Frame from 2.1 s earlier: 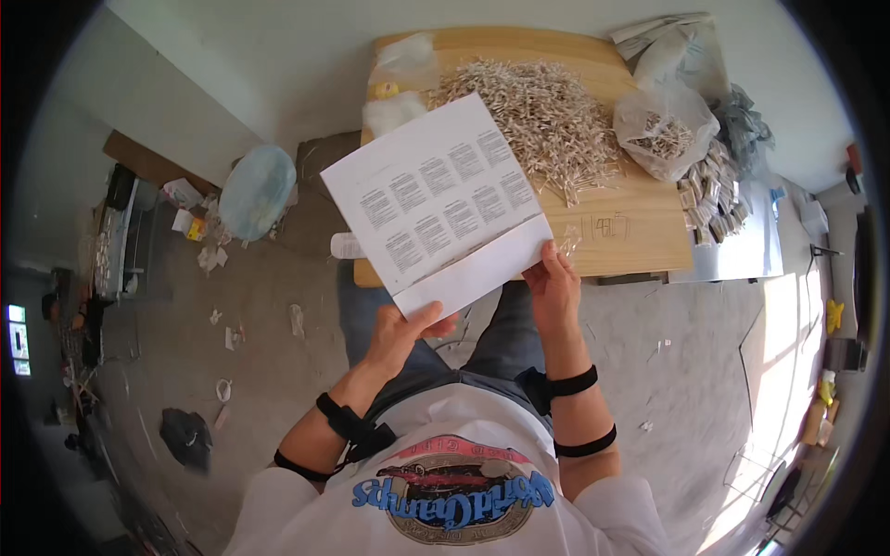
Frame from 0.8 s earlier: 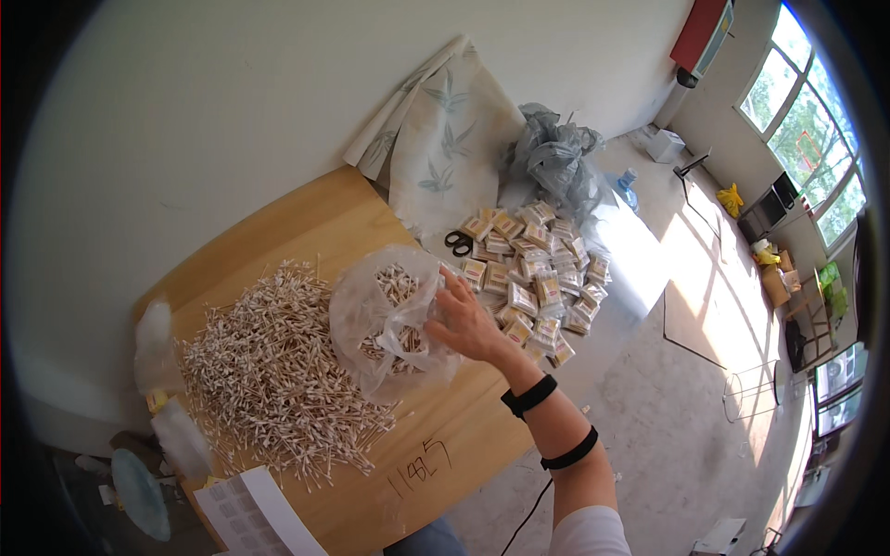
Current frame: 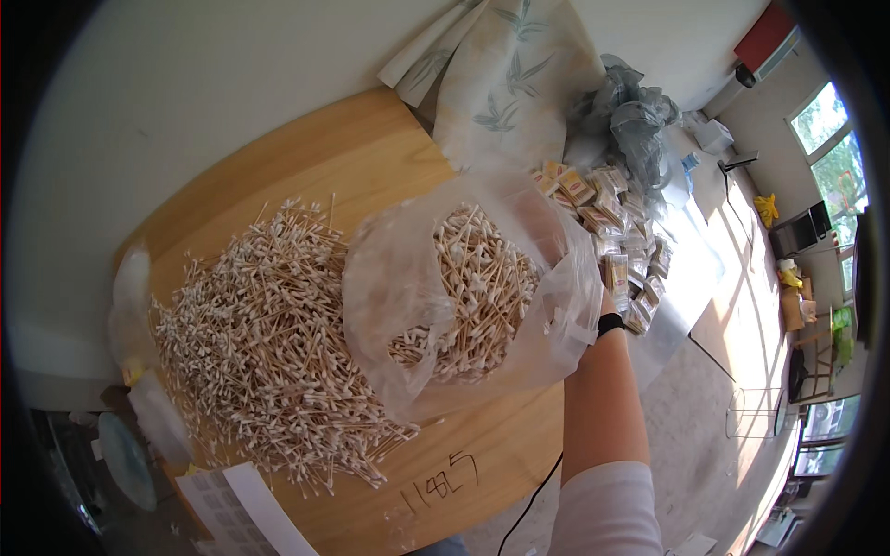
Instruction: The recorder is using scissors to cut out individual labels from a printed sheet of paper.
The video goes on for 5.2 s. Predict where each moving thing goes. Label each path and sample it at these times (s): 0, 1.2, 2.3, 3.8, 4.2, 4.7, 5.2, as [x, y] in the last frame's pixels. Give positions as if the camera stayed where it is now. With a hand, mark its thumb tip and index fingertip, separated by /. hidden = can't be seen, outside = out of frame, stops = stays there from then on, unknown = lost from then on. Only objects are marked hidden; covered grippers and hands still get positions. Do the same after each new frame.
white printed label sheet: [243, 517] [243, 517] [242, 520] [261, 502] [263, 497] stops
black-handled scissors: hidden [641, 325] outside outside stops
left hand: outside outside outside [294, 502]/[274, 480] [280, 490]/[269, 467] [304, 514]/[282, 489] [294, 492]/[269, 465]
right hand: [546, 245]/[535, 220] [654, 357]/[682, 327] outside [334, 553]/[328, 547] stops

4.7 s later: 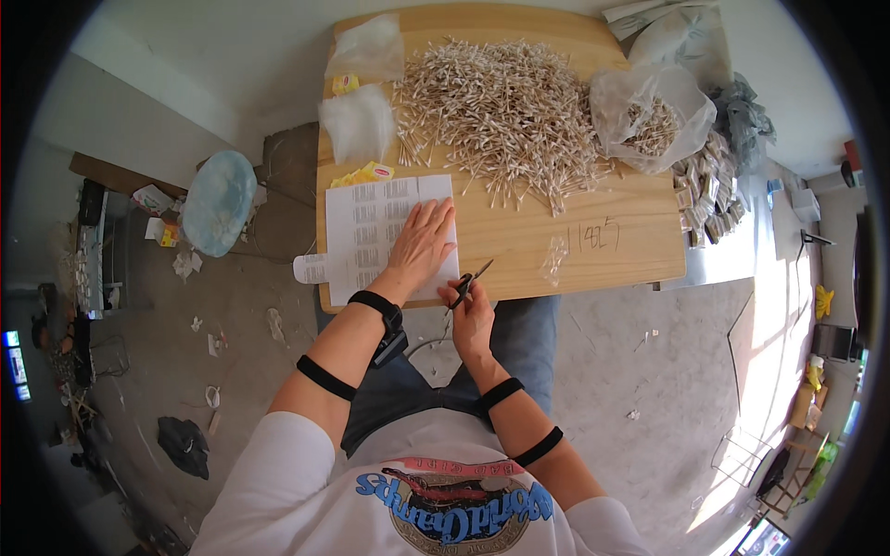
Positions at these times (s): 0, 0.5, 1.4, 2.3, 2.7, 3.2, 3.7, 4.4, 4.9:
white printed label sheet: [391, 239] [387, 240] [386, 238] [392, 243] [395, 245] [395, 246] [398, 237] [404, 246] [408, 254]
black-handled scissors: [470, 284] [464, 283] [484, 300] [466, 214] [465, 197] [502, 233] [493, 336] [481, 322] [490, 325]
left hand: [453, 246]/[453, 210] [453, 225]/[451, 189] [451, 285]/[448, 234] [456, 299]/[440, 227] [459, 301]/[440, 227] [459, 284]/[439, 225] [455, 271]/[434, 265] [453, 271]/[454, 270] [461, 319]/[465, 277]
right hand: [458, 295]/[455, 286] [453, 294]/[453, 286] [475, 309]/[480, 308] [462, 236]/[483, 221] [456, 210]/[480, 203] [478, 238]/[501, 234] [489, 334]/[477, 346] [486, 318]/[453, 332] [507, 320]/[470, 332]

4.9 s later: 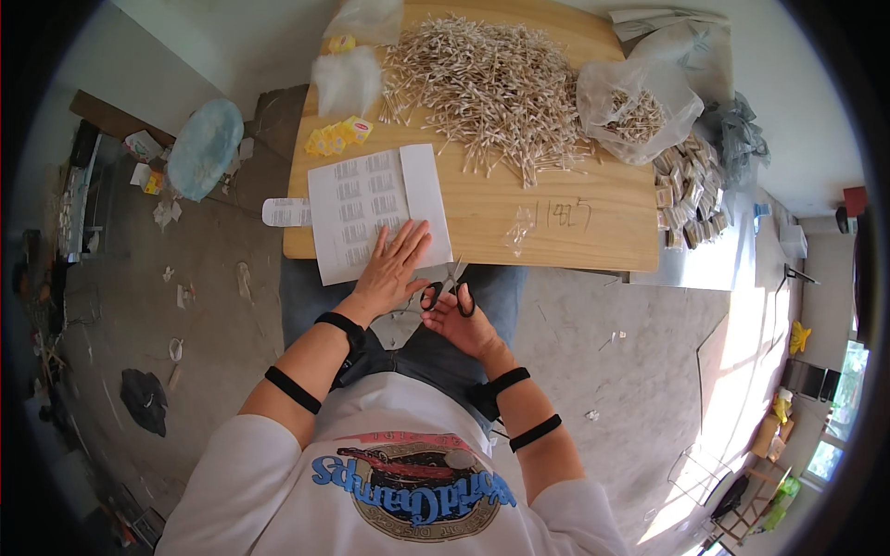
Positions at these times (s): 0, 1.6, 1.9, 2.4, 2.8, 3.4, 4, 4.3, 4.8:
white printed label sheet: [378, 213] [378, 213] [376, 217] [374, 221] [377, 224] [378, 223] [377, 220] [413, 193] [491, 145]
black-handled scissors: [449, 288] [442, 308] [440, 303] [438, 302] [439, 300] [441, 298] [440, 299] [453, 280] [487, 267]
left hand: [422, 279]/[429, 236] [414, 261]/[427, 238] [414, 264]/[426, 243] [414, 270]/[428, 251] [414, 274]/[427, 253] [412, 279]/[427, 257] [411, 280]/[428, 259] [412, 278]/[421, 250] [422, 213]/[502, 234]
right hand: [467, 284]/[428, 293] [463, 302]/[424, 324] [463, 298]/[421, 320] [463, 298]/[417, 319] [462, 297]/[419, 315] [460, 295]/[420, 313] [459, 298]/[421, 315] [467, 281]/[430, 296] [517, 276]/[463, 286]

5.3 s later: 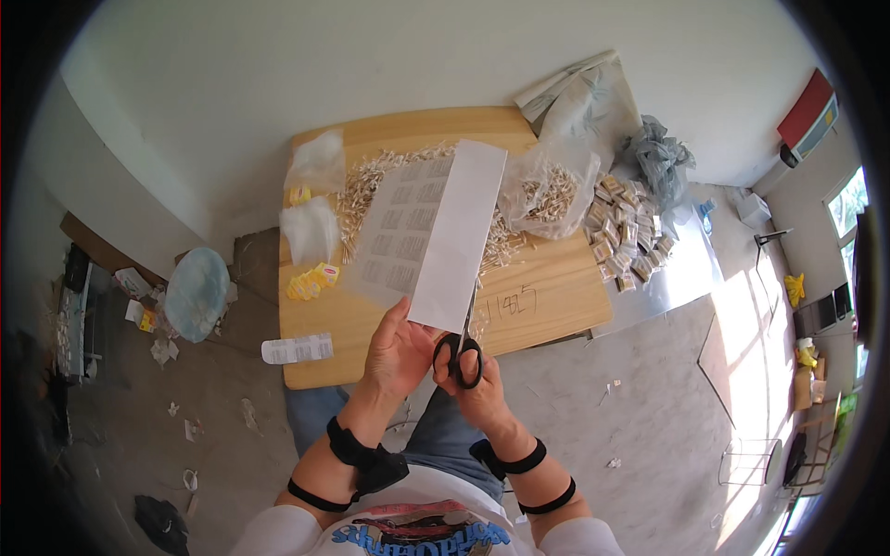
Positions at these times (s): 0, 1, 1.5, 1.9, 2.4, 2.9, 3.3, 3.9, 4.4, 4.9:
white printed label sheet: [428, 232] [368, 237] [355, 275] [349, 277] [317, 282] [325, 297] [332, 292] [334, 291] [311, 287] [381, 350]
black-handled scissors: [460, 345] [428, 363] [422, 365] [395, 378] [399, 372] [407, 378] [390, 391] [386, 399] [456, 378] [443, 365]
left hand: [390, 297]/[447, 296] [380, 316]/[407, 328] [356, 319]/[382, 330] [331, 324]/[366, 342] [328, 340]/[363, 340] [352, 368]/[353, 338] [339, 361]/[353, 346] [336, 366]/[350, 349] [334, 367]/[326, 333] [395, 419]/[398, 422]
right hand: [473, 353]/[441, 364] [453, 380]/[398, 376] [443, 375]/[388, 372] [422, 390]/[369, 394] [435, 372]/[369, 396] [422, 379]/[374, 396] [411, 401]/[363, 411] [400, 407]/[362, 421] [422, 392]/[418, 377] [425, 372]/[433, 363]

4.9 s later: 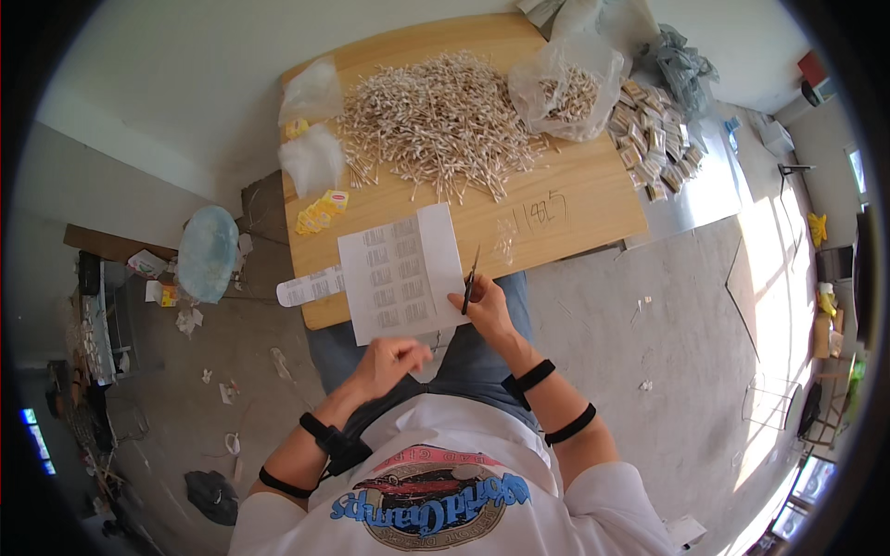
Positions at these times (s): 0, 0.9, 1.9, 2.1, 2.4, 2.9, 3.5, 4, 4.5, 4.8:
white printed label sheet: [402, 274] [432, 287] [430, 296] [433, 302] [437, 309] [430, 300] [452, 303] [443, 296] [431, 306] [411, 286]
black-handled scissors: [470, 284] [527, 333] [556, 385] [551, 389] [549, 393] [569, 388] [545, 377] [570, 375] [561, 382] [542, 364]
left hand: [423, 348]/[426, 351] [463, 261]/[455, 206] [375, 230]/[381, 219] [376, 237]/[382, 226] [386, 252]/[392, 241] [371, 245]/[376, 233] [400, 264]/[405, 252] [378, 253]/[384, 240] [375, 251]/[381, 239] [377, 219]/[380, 216]
right hand: [451, 293]/[460, 282] [519, 334]/[522, 333] [568, 400]/[534, 394] [559, 406]/[530, 401] [553, 409]/[531, 404] [572, 404]/[550, 400] [547, 397]/[535, 389] [573, 395]/[560, 385] [563, 400]/[554, 395] [543, 384]/[529, 389]

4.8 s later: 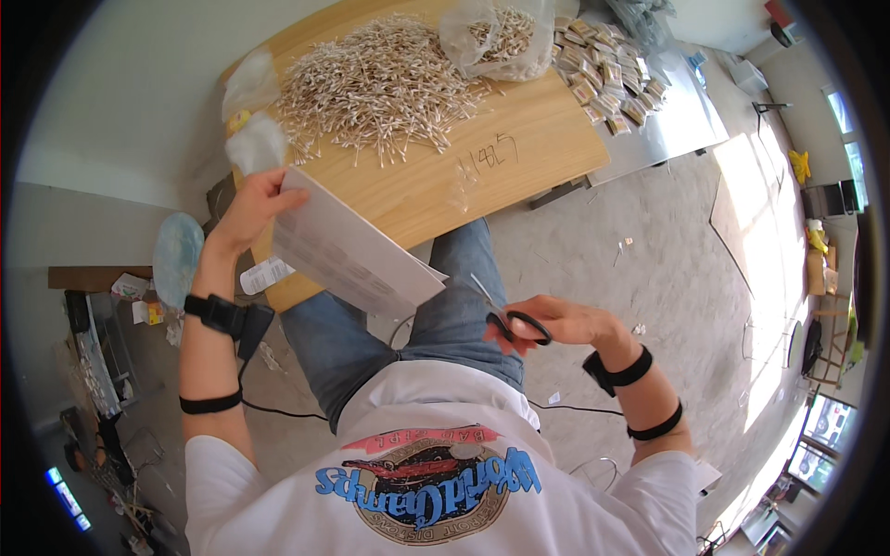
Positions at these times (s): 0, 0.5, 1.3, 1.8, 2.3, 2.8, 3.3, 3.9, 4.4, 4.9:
black-handled scissors: [503, 314] [455, 261] [449, 277] [445, 252] [447, 253] [442, 247] [441, 256] stops
left hand: [308, 189]/[312, 185] [397, 214]/[387, 174] [412, 278]/[385, 219] [406, 261]/[387, 219] [413, 257]/[393, 217] [412, 254]/[394, 216] [398, 240]/[387, 210] [402, 246]/[389, 208] stops
right hand: [505, 335]/[495, 343] [442, 267]/[439, 273] [453, 267]/[441, 307] [457, 242]/[441, 266] [461, 250]/[454, 253] [470, 228]/[452, 240] [449, 247]/[448, 254] [460, 252]/[459, 259] stops

